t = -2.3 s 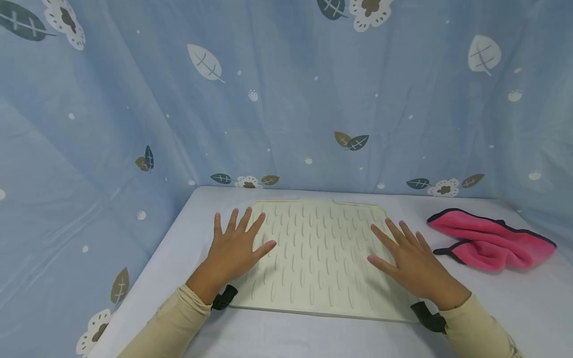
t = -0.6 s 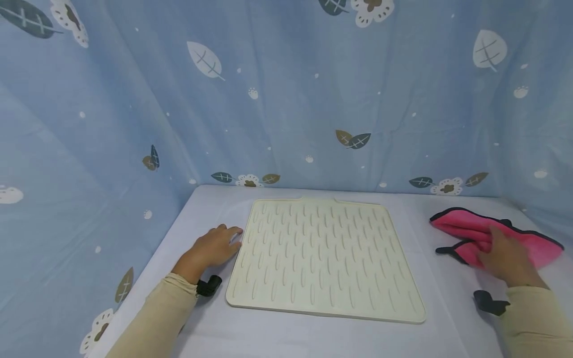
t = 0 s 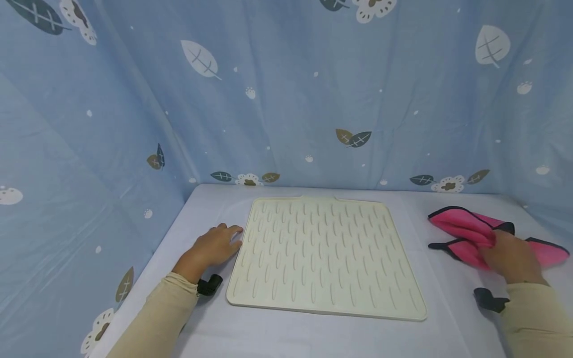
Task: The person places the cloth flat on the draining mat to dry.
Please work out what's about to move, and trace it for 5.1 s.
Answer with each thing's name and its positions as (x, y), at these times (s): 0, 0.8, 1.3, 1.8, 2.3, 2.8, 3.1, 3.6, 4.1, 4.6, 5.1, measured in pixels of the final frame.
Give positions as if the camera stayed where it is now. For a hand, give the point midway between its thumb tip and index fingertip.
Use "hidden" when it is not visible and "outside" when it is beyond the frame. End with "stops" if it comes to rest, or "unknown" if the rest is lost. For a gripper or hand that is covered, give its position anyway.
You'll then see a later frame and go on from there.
pink cloth with black trim: (488, 239) (475, 237) (462, 228) (446, 223) (436, 223) (426, 223) (410, 222) (373, 221) (350, 226) (344, 229) (336, 231)
right hand: (493, 247) (483, 234) (481, 223) (476, 217) (463, 213) (453, 211) (433, 208) (395, 205) (370, 210) (364, 212) (354, 213)

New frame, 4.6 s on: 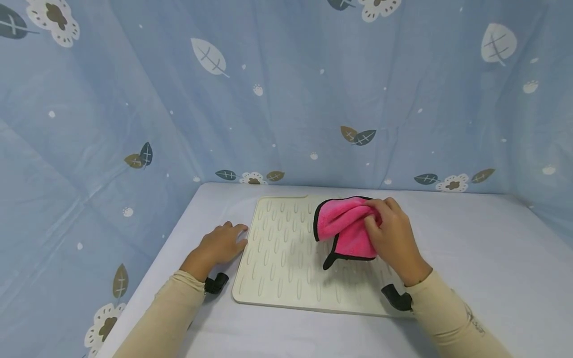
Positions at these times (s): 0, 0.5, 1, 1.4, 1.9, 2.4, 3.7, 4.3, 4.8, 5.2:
pink cloth with black trim: (348, 227) (341, 229) (327, 231) (328, 241) (331, 241) (331, 243) (332, 242) (332, 242) stops
left hand: (242, 236) (242, 237) (242, 237) (243, 237) (243, 236) (252, 232) (286, 252) (284, 257) (279, 257) (274, 251)
right hand: (368, 210) (359, 211) (335, 217) (330, 240) (334, 252) (350, 254) (343, 280) (343, 283) (348, 277) (359, 268)

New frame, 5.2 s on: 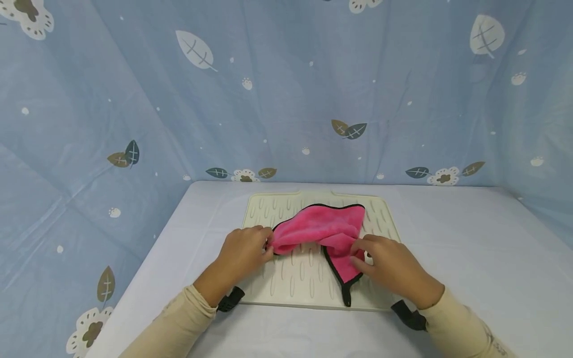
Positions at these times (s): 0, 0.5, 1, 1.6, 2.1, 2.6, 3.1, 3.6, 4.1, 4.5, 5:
pink cloth with black trim: (326, 233) (324, 230) (322, 229) (320, 228) (318, 228) (317, 230) (317, 231) (316, 231) (317, 229) (316, 227) (314, 233)
left hand: (266, 248) (262, 245) (257, 239) (251, 231) (249, 230) (256, 240) (258, 245) (261, 242) (258, 228) (254, 216) (258, 226)
right hand: (352, 262) (362, 253) (366, 250) (368, 247) (367, 248) (363, 258) (365, 272) (367, 265) (375, 255) (381, 251) (370, 254)

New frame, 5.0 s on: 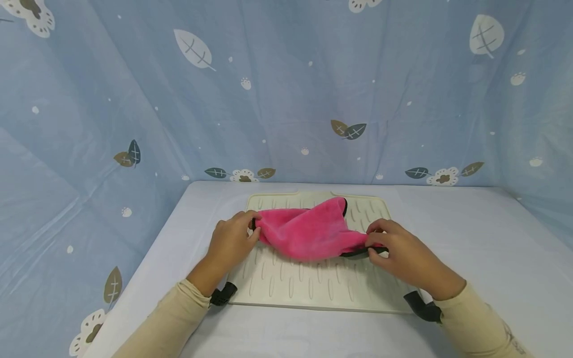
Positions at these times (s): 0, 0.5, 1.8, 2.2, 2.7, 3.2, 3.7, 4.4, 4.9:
pink cloth with black trim: (312, 233) (311, 232) (306, 227) (306, 225) (306, 227) (305, 229) (308, 226) (309, 221) (310, 221)
left hand: (257, 225) (281, 235) (327, 258) (327, 255) (329, 254) (332, 261) (320, 257) (309, 243) (303, 240)
right hand: (369, 254) (360, 250) (350, 257) (356, 257) (359, 258) (362, 255) (369, 251) (373, 248) (374, 249)

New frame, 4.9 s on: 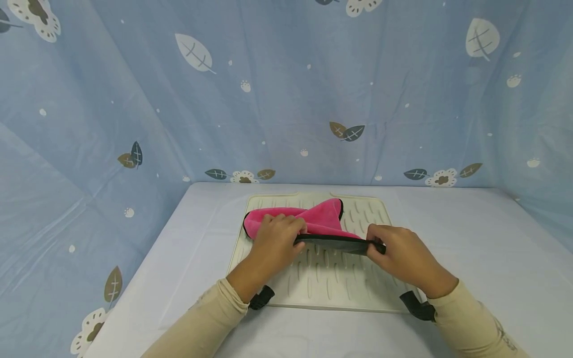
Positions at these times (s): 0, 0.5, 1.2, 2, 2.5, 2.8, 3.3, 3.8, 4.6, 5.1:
pink cloth with black trim: (308, 222) (308, 223) (307, 234) (304, 238) (306, 235) (306, 235) (308, 234) (308, 232) (307, 234) (307, 238)
left hand: (302, 240) (296, 249) (288, 269) (286, 275) (283, 262) (284, 260) (289, 260) (283, 257) (278, 256) (277, 273)
right hand: (372, 249) (372, 252) (369, 256) (350, 279) (352, 284) (352, 283) (354, 282) (355, 280) (355, 279) (358, 283)

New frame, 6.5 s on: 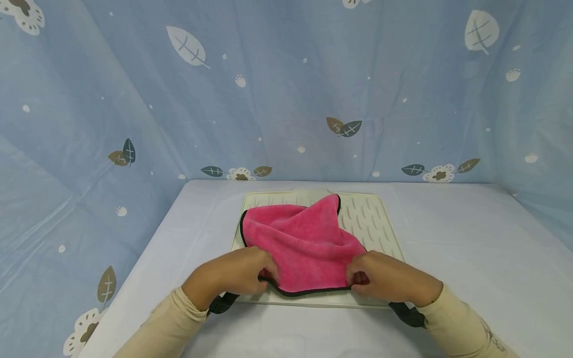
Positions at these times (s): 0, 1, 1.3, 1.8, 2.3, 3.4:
right hand: (350, 294) (350, 296) (349, 291) (343, 234) (336, 214) (342, 212)

